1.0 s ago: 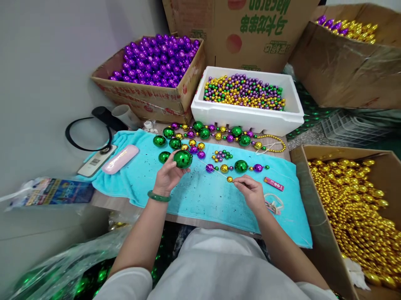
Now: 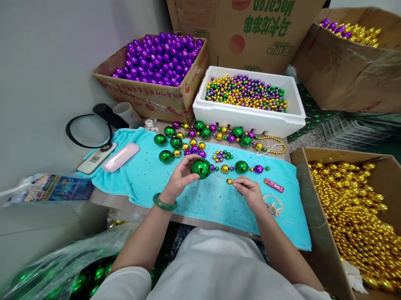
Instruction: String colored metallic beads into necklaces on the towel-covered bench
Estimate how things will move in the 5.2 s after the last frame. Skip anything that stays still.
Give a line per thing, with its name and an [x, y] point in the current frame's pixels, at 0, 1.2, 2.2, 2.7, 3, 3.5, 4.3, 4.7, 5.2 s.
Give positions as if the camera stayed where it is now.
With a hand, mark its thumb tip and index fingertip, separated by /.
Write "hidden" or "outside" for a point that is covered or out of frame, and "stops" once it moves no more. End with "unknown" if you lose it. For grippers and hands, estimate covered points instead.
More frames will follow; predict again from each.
large green bead: [200, 169] [207, 173] [209, 174] [207, 172] [206, 171] [207, 171] [207, 172] [211, 173] [208, 169]
left hand: [199, 176]/[200, 158] [206, 179]/[209, 161] [210, 181]/[214, 163] [205, 175]/[209, 160] [206, 178]/[210, 158] [208, 178]/[209, 159] [206, 177]/[210, 160] [210, 182]/[214, 160] [208, 176]/[212, 158]
right hand: [233, 184]/[232, 184] [230, 185]/[230, 185] [231, 187]/[231, 187] [231, 187]/[231, 187] [232, 187]/[231, 186] [230, 186]/[229, 186] stops

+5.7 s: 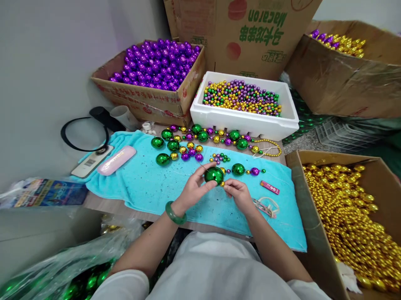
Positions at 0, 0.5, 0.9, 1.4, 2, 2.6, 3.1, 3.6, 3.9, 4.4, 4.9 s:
large green bead: [214, 176] [213, 183] [217, 187] stops
long beading needle with thread: [215, 172] [212, 159] [227, 160] [233, 161] [224, 168] [220, 169] [220, 169] [219, 169] [225, 171] hidden hidden
small purple bead: hidden hidden hidden hidden [206, 151] [201, 151] [202, 150] [202, 152] [199, 147] [343, 257] hidden
left hand: [216, 182]/[217, 165] [221, 166]/[225, 167] [216, 155]/[218, 155] [217, 160]/[218, 158] [205, 151]/[207, 146] [200, 151]/[205, 148] [200, 151]/[202, 151] [204, 155]/[201, 149] [198, 149]/[198, 146] [347, 265]/[337, 250] outside
right hand: [223, 187]/[224, 189] [222, 183]/[221, 182] [237, 180]/[235, 180] [240, 179]/[239, 178] [240, 181]/[238, 182] [237, 184]/[236, 185] [236, 184]/[235, 184] [235, 182]/[234, 184] [237, 184]/[235, 185] [243, 210]/[244, 215] [245, 217]/[248, 221]

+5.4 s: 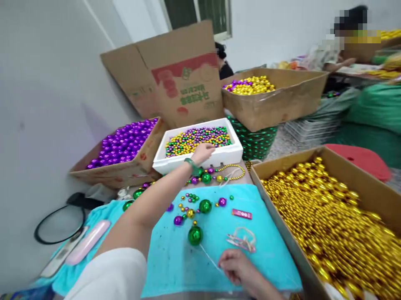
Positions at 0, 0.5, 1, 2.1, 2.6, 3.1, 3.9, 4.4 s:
long beading needle with thread: hidden hidden [202, 200] [174, 224] [178, 214] [182, 209] [175, 214] [175, 216]
small purple bead: hidden hidden [184, 151] [159, 218] [186, 220] [188, 214] [185, 223] [184, 224]
medium gold bead: [166, 197] [166, 197] [166, 197] [166, 197] [166, 197] [166, 191] [156, 203] [157, 207]
left hand: [213, 151]/[215, 150] [194, 142]/[193, 141] [185, 150]/[187, 148] [155, 220]/[160, 206] [151, 208]/[154, 204] [167, 194]/[169, 189] [152, 202]/[154, 201] [156, 205]/[158, 204]
right hand: [220, 263]/[219, 266] [206, 226]/[209, 232] [209, 209]/[211, 214] [183, 233]/[186, 234] [186, 223]/[190, 224] [189, 219]/[193, 221] [187, 226]/[190, 228] [186, 227]/[190, 228]

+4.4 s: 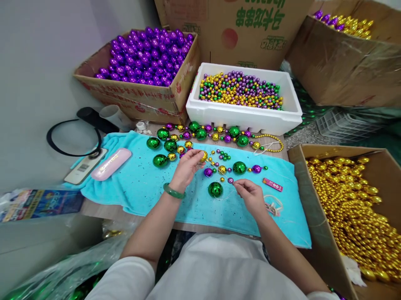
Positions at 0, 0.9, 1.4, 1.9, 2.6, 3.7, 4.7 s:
long beading needle with thread: [219, 170] [221, 172] [218, 165] [213, 162] [219, 162] [234, 158] [215, 169]
small purple bead: [230, 181] [232, 182] [230, 178] [229, 179] [232, 178] [246, 176] [231, 185]
medium gold bead: [202, 156] [208, 161] [223, 171] [219, 168] [225, 170] [241, 167] [223, 177]
left hand: [205, 154]/[201, 153] [211, 164]/[208, 154] [227, 175]/[224, 165] [222, 172]/[219, 164] [212, 173]/[211, 167] [223, 160]/[224, 161] [196, 154]/[198, 151]
right hand: [234, 184]/[234, 186] [235, 184]/[235, 186] [232, 181]/[233, 184] [231, 182]/[232, 183] [234, 181]/[235, 182] [248, 180]/[248, 181] [234, 187]/[234, 189]

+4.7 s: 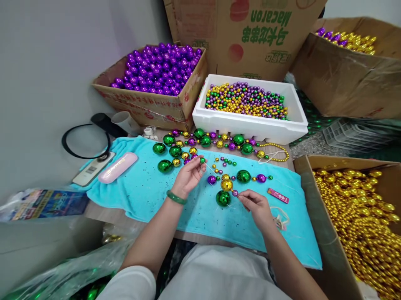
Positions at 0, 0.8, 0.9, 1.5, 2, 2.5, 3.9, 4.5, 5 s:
long beading needle with thread: [219, 177] [218, 177] [217, 178] [217, 177] [221, 175] [221, 176] [220, 182] [211, 161] [207, 138]
small purple bead: [235, 193] [233, 194] [233, 194] [228, 188] [235, 191] [236, 190] [233, 191] hidden hidden
small green bead: [202, 161] [202, 162] [201, 162] [214, 175] [222, 177] [223, 176] [219, 179] hidden hidden
medium purple bead: [199, 166] [199, 166] [199, 166] [199, 166] [198, 166] [201, 165] [212, 174] [217, 187] [218, 186]
left hand: [200, 160]/[202, 157] [198, 160]/[201, 159] [199, 161]/[201, 159] [214, 172]/[213, 171] [200, 168]/[201, 163] [198, 163]/[202, 159] [211, 172]/[212, 166] [215, 161]/[218, 163] [221, 194]/[224, 169]
right hand: [238, 196]/[238, 198] [237, 198]/[237, 200] [237, 198]/[237, 200] [230, 189]/[232, 192] [237, 193]/[237, 195] [239, 193]/[240, 196] [235, 194]/[236, 193] [223, 189]/[221, 181] [222, 174]/[223, 174]

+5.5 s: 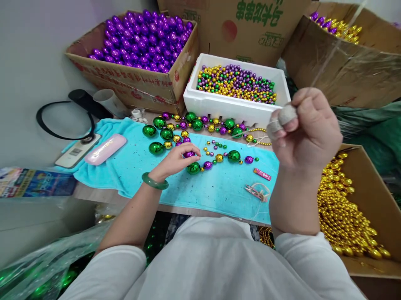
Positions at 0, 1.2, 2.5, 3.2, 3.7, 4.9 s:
long beading needle with thread: [338, 46] [336, 135] [239, 137] [215, 159] [214, 162] [203, 167]
medium purple bead: [189, 154] [187, 154] [190, 167] stops
small gold bead: [206, 150] [206, 150] hidden [199, 139] [197, 141] [212, 174]
large green bead: [156, 148] [156, 148] [156, 148] [156, 148] [156, 148] [174, 149]
left hand: [200, 160]/[200, 157] [190, 156]/[190, 151] [209, 149]/[210, 150] [197, 142]/[200, 139] [197, 145]/[197, 140] [180, 153]/[174, 141]
right hand: [303, 96]/[290, 104] [314, 164]/[311, 162] [250, 168]/[250, 168] [228, 175]/[229, 177] [227, 175]/[228, 178] [217, 178]/[219, 181]

